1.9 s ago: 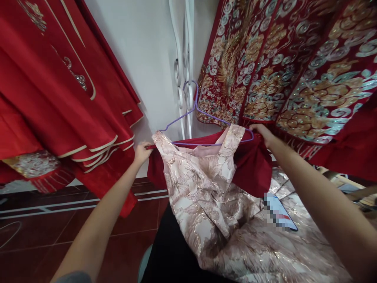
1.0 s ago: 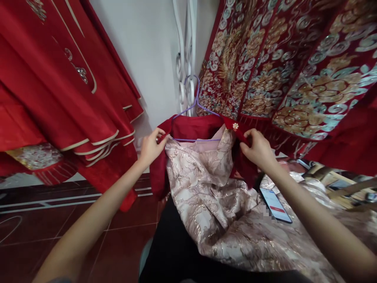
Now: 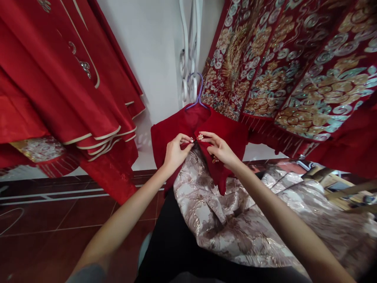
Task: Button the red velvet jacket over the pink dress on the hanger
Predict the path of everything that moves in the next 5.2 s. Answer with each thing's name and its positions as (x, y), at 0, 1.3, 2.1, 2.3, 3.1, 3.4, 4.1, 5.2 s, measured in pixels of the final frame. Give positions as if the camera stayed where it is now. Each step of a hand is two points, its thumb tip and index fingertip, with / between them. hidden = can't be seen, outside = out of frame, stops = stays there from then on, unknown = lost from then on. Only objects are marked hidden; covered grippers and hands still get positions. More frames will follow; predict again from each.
left hand: (192, 145)/(192, 141) (190, 143)/(192, 141) (196, 143)/(195, 144) (195, 144)/(196, 145) (181, 147)/(193, 145) (169, 154)/(181, 156) (175, 159)/(172, 154) (177, 174)/(168, 159)
right hand: (207, 149)/(201, 134) (197, 140)/(195, 138) (198, 143)/(199, 140) (197, 143)/(199, 139) (208, 165)/(208, 156) (178, 164)/(175, 155) (180, 157)/(176, 153) (186, 163)/(185, 156)

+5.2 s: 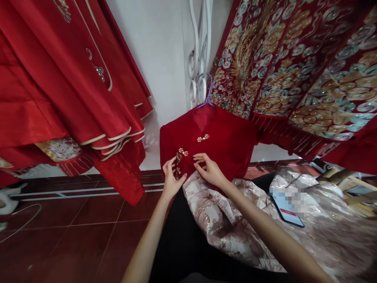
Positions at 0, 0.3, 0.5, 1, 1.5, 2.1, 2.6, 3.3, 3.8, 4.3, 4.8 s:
red velvet jacket: (205, 149) (205, 151) (206, 149) (205, 154) (207, 155) (208, 152) (208, 149) (213, 153) (213, 152) (211, 151) (216, 153)
left hand: (186, 174)/(177, 159) (183, 184)/(181, 181) (180, 178)/(178, 175) (210, 201)/(210, 194) (198, 189)/(198, 185) (189, 181)/(188, 176) (195, 181)/(192, 177) (195, 183)/(195, 177) (195, 180)/(196, 176) (197, 181)/(195, 180) (187, 154)/(190, 155)
right hand: (196, 163)/(195, 156) (211, 167)/(205, 166) (203, 178)/(202, 167) (214, 181)/(211, 171) (218, 188)/(216, 182) (202, 183)/(200, 181) (201, 179)/(199, 176) (202, 179)/(199, 176) (201, 179)/(200, 172) (200, 182)/(199, 178) (211, 178)/(211, 175)

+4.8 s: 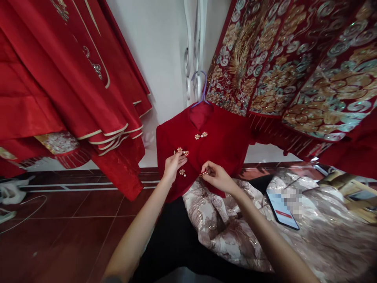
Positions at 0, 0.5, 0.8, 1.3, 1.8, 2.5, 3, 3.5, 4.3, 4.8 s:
red velvet jacket: (201, 150) (201, 150) (202, 150) (202, 152) (200, 149) (201, 126) (232, 181) stops
pink brocade dress: (219, 217) (219, 217) (219, 217) (219, 217) (219, 217) (219, 217) (214, 202) (214, 203) stops
left hand: (181, 152)/(184, 153) (183, 152)/(185, 152) (191, 143)/(195, 145) (204, 137)/(203, 137) (193, 138)/(189, 137) unknown
right hand: (202, 176)/(202, 173) (201, 177)/(201, 175) (211, 180)/(212, 179) (216, 172)/(213, 165) unknown

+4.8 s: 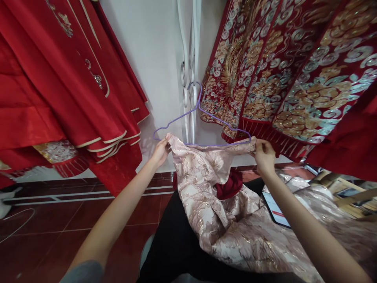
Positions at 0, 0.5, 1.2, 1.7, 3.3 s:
left hand: (171, 137)/(172, 139) (171, 138)/(172, 138) (155, 143)/(154, 144) (156, 145)/(154, 142) unknown
right hand: (258, 142)/(255, 142) (257, 135)/(252, 136) (229, 124)/(228, 126) (228, 124)/(227, 125) unknown

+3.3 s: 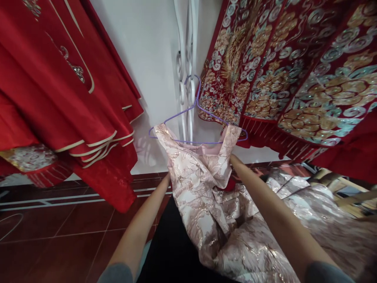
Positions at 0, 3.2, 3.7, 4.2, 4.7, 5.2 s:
red velvet jacket: (230, 185) (202, 134) (197, 137) stops

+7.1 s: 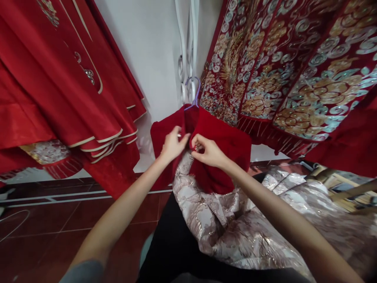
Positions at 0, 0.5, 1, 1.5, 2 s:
left hand: (184, 135)/(181, 135) (192, 151)/(190, 146) (192, 152)/(193, 145) (197, 145)/(194, 145) (196, 146)/(196, 147)
right hand: (197, 152)/(198, 148) (204, 148)/(202, 145) (199, 144)/(194, 143) (199, 142)/(196, 139) (199, 145)/(199, 139)

